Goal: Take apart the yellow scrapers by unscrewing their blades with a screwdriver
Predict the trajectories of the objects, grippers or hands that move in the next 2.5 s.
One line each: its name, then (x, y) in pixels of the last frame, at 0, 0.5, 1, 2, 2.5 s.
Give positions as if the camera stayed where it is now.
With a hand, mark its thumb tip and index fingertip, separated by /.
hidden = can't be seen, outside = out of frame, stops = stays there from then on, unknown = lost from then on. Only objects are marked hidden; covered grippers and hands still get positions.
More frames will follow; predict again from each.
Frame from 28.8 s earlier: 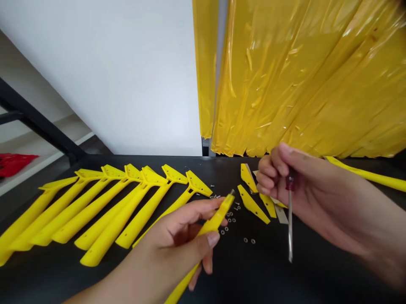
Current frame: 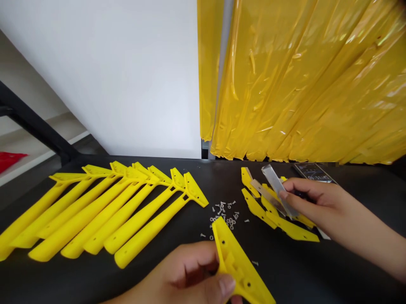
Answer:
yellow scraper: hidden (232, 277) (231, 274) (206, 259) (210, 270)
metal scraper blade: (278, 187) (253, 258) (243, 259) (218, 242) (225, 253)
yellow blade cover plate: (293, 230) (293, 230) (293, 230) (279, 221) (292, 252)
right hand: (277, 193)/(279, 203) (262, 279)/(287, 298) (250, 286)/(263, 300) (282, 218)/(279, 213) (273, 254)/(281, 255)

